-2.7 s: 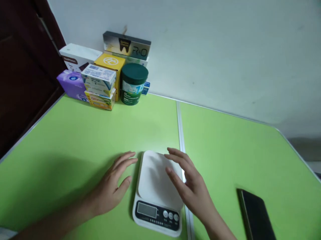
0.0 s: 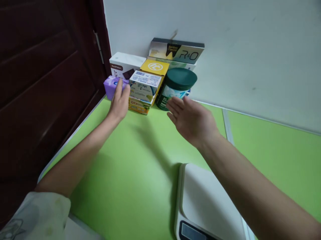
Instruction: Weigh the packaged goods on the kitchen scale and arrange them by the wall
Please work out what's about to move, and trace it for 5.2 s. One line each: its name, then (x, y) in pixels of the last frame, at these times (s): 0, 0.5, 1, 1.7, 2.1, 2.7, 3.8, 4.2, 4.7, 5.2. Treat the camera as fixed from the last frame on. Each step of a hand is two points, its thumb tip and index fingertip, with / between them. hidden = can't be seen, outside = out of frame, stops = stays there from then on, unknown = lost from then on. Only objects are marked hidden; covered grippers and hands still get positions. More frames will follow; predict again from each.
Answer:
white and blue soap box: (144, 85) (163, 89) (190, 134) (241, 217) (227, 213) outside (297, 125) stops
white and yellow soap box: (141, 100) (141, 100) (141, 100) (141, 100) (141, 100) (141, 100) (141, 100) (141, 100) (141, 91) (186, 129)
left hand: (127, 85)/(124, 78) (147, 75)/(162, 78) unknown
right hand: (180, 96)/(164, 96) (210, 72)/(164, 85) unknown

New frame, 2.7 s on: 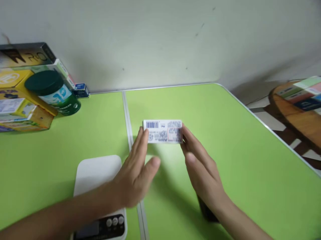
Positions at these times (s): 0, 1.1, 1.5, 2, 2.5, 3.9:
white and blue soap box: (162, 131) (166, 89) stops
white and yellow soap box: (14, 109) (14, 109) (14, 109) (23, 115) (47, 140) (109, 184)
left hand: (156, 158)/(147, 129) (159, 98)/(161, 93) (87, 185)/(100, 159) (11, 133)/outside (22, 188)/(6, 149) (78, 239)/(79, 196)
right hand: (183, 150)/(182, 126) (181, 85)/(171, 89) (87, 164)/(89, 171) (8, 120)/(10, 112) (30, 161)/(53, 136) outside/(130, 183)

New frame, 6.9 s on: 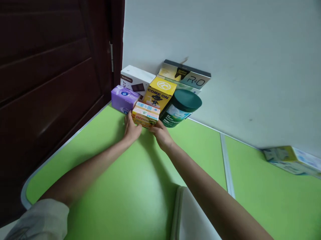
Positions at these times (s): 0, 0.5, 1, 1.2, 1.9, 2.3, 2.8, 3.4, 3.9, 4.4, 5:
orange laundry soap pack: (145, 115) (166, 146) outside outside outside outside outside outside outside stops
left hand: (139, 128)/(133, 111) (155, 180)/(145, 144) outside outside/(201, 239) outside/(202, 200) outside/(228, 221) outside (300, 182)/(297, 155) (311, 196)/(311, 176) outside/(249, 222) (171, 137)/(179, 122)
right hand: (150, 129)/(148, 115) (181, 174)/(170, 143) outside outside outside/(261, 238) outside outside outside outside outside (181, 112)/(198, 97)

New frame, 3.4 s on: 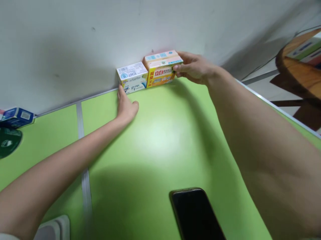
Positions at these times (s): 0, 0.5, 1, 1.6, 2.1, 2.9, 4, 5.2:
green lidded canister: (9, 141) (9, 141) (9, 141) outside outside hidden (79, 211) (202, 44)
left hand: (134, 104)/(120, 85) (124, 120)/(121, 101) outside outside outside outside outside (132, 102)/(122, 80)
right hand: (170, 71)/(166, 63) (152, 99)/(150, 93) outside outside outside unknown

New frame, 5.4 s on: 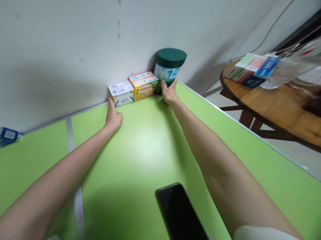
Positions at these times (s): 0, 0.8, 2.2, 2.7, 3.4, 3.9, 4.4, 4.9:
green lidded canister: (169, 69) (162, 74) stops
yellow carton: outside outside hidden hidden hidden hidden (227, 132) (187, 87)
left hand: (120, 115)/(110, 96) outside unknown
right hand: (158, 83)/(169, 77) outside unknown

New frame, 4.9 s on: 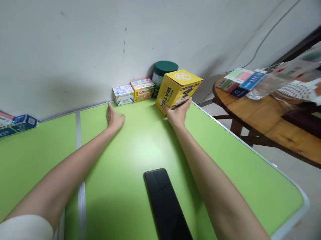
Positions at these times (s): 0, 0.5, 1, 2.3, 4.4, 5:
left hand: (123, 118)/(109, 102) (126, 117)/(117, 101) (107, 167)/(114, 144) unknown
right hand: (163, 107)/(188, 95) (162, 105)/(188, 94) (111, 167)/(110, 168) outside outside outside/(33, 233)

